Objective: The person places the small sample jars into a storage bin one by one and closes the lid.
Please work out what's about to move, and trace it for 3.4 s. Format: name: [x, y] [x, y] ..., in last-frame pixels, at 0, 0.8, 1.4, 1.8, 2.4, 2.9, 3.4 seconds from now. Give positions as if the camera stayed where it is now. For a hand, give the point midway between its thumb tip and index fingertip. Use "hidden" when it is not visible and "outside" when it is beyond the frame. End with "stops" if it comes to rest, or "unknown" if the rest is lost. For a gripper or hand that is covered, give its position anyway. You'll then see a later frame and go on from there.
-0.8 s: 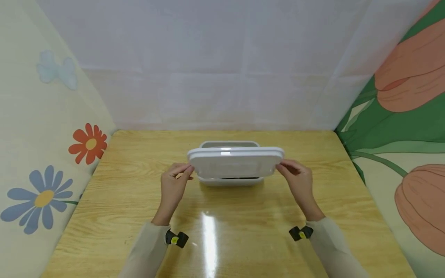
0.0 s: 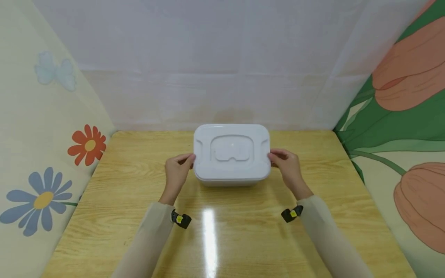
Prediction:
white plastic bin lid: [232, 152] [230, 157] stops
right hand: [261, 152] [256, 155] [254, 159] stops

